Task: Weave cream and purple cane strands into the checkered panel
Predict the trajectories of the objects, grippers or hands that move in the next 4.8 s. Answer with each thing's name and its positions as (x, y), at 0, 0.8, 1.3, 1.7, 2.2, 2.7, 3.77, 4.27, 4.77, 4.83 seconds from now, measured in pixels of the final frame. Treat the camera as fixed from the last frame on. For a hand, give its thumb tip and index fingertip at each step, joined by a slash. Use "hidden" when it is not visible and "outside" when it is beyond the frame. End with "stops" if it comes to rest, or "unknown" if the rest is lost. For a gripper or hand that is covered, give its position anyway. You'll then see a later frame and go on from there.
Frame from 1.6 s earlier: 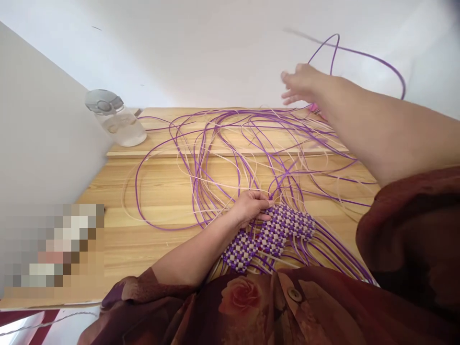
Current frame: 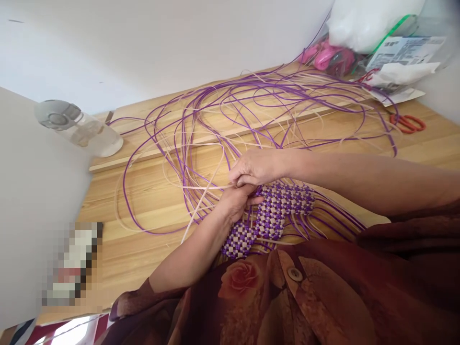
purple and cream checkered woven panel: (269, 216) (266, 225) (266, 225) (266, 226) (265, 225) (266, 225) (268, 218) (264, 220) stops
cream cane strand: (214, 188) (214, 188) (213, 189) (213, 189) (214, 189) (215, 187) (212, 185) (173, 164) (188, 181) (189, 182)
left hand: (261, 184)/(255, 178) (266, 186)/(257, 189) (265, 186)/(257, 190) (264, 186)/(257, 191) (266, 187)/(262, 191) (265, 187)/(260, 191) (263, 179)/(258, 189) (108, 115)/(107, 113) (143, 145)/(134, 139) (147, 148)/(141, 143)
right hand: (242, 182)/(241, 190) (266, 200)/(262, 196) (268, 200)/(273, 206) (272, 207)/(275, 212) (265, 207)/(271, 212) (266, 205)/(271, 212) (264, 120)/(268, 137) (262, 199)/(262, 201) stops

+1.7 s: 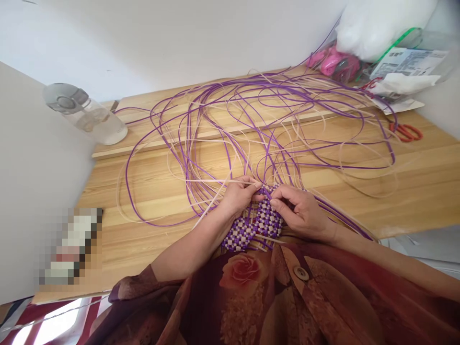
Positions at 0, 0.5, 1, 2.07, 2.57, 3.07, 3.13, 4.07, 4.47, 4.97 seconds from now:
purple and cream checkered woven panel: (265, 219) (264, 219) (265, 219) (268, 212) (263, 215) (262, 214) (261, 214) (262, 212) (265, 212) (270, 209)
cream cane strand: (216, 181) (216, 181) (217, 180) (215, 178) (178, 155) (190, 173) (191, 175) hidden hidden hidden
left hand: (266, 182)/(259, 186) (267, 182)/(263, 187) (267, 182)/(261, 187) (266, 175)/(259, 184) (118, 100)/(118, 98) (149, 135)/(141, 128) (153, 138)/(147, 132) unknown
right hand: (273, 202)/(275, 207) (266, 201)/(271, 207) (266, 200)/(271, 206) (270, 118)/(272, 135) (263, 194)/(262, 197) (263, 193)/(262, 197) (263, 193)/(262, 196) (264, 193)/(263, 197) (265, 197)/(265, 198) (279, 212)/(280, 217)

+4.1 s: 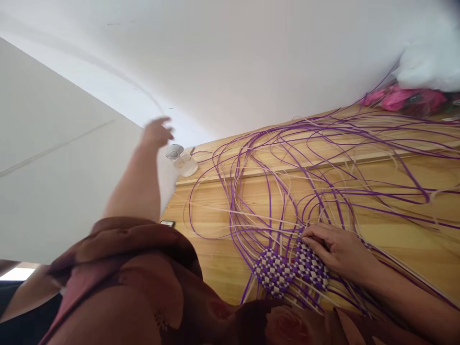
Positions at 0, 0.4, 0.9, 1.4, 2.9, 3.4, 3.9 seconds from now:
purple and cream checkered woven panel: (303, 261) (307, 262) (311, 259) stops
cream cane strand: hidden hidden hidden hidden (319, 212) (383, 218) (409, 224)
right hand: (305, 240)/(305, 243) (306, 244)/(307, 246) (322, 266)/(326, 273) (318, 271)/(324, 278) (305, 218)/(309, 220) (317, 213)/(328, 224) (320, 174)/(320, 179)

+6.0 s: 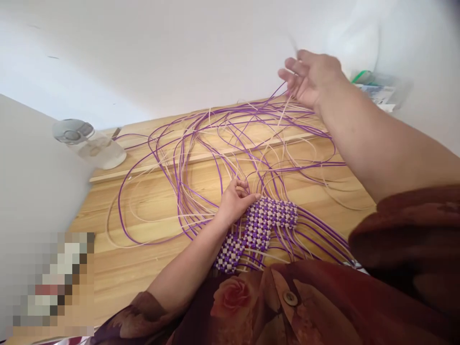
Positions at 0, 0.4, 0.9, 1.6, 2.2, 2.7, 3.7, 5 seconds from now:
cream cane strand: (278, 125) (264, 160) (265, 168) (256, 170) (258, 169) (254, 168) stops
purple cane strand: hidden hidden hidden (346, 203) (364, 205) (364, 197) (376, 190) (370, 195)
left hand: (262, 196)/(248, 190) (255, 187)/(245, 202) (268, 206)/(257, 211) (267, 201)/(259, 205) stops
right hand: (293, 72)/(281, 83) (263, 190)/(256, 192) (268, 198)/(269, 202) (270, 200)/(263, 205) (265, 191)/(257, 189) (256, 188)/(253, 191) (265, 184)/(261, 188) (265, 187)/(271, 191)

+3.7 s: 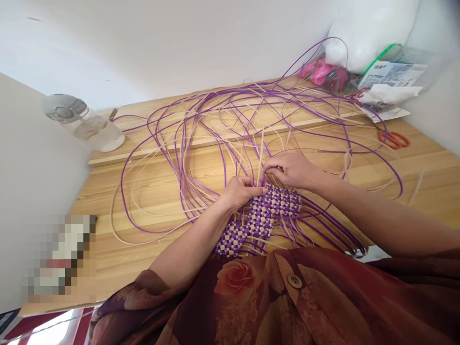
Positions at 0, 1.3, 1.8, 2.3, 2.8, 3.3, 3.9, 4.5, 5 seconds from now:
cream cane strand: (261, 153) (261, 154) (265, 154) (270, 157) (271, 155) (269, 154) stops
purple cane strand: (395, 177) (388, 183) (407, 193) (415, 196) (426, 203) (428, 202) (429, 192) (426, 182) (437, 182)
right hand: (271, 169)/(267, 174) (271, 172)/(277, 177) (273, 187)/(281, 193) (273, 188)/(281, 197) (273, 193)/(282, 200) (283, 199)/(283, 197) (284, 183)/(276, 184) (291, 189)/(277, 189) (270, 180)/(269, 184)

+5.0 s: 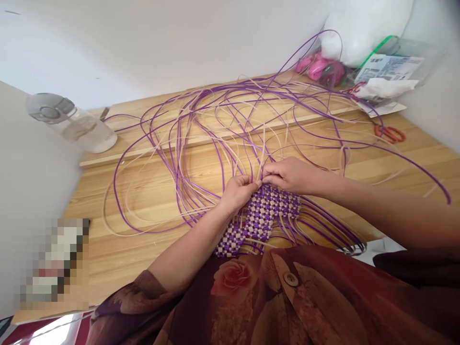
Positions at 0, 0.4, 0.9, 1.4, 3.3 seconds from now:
purple cane strand: (431, 178) (424, 177) (409, 176) (414, 172) (311, 168)
right hand: (266, 179)/(265, 183) (271, 176)/(271, 176) (272, 194)/(274, 199) (264, 181)/(262, 176) (239, 144)/(256, 151)

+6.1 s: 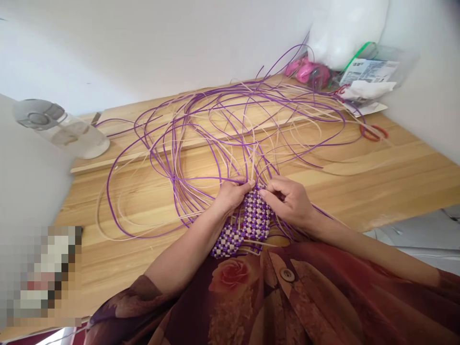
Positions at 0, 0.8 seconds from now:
purple cane strand: (267, 172) (260, 194)
right hand: (262, 192)/(270, 200) (264, 206)/(259, 206)

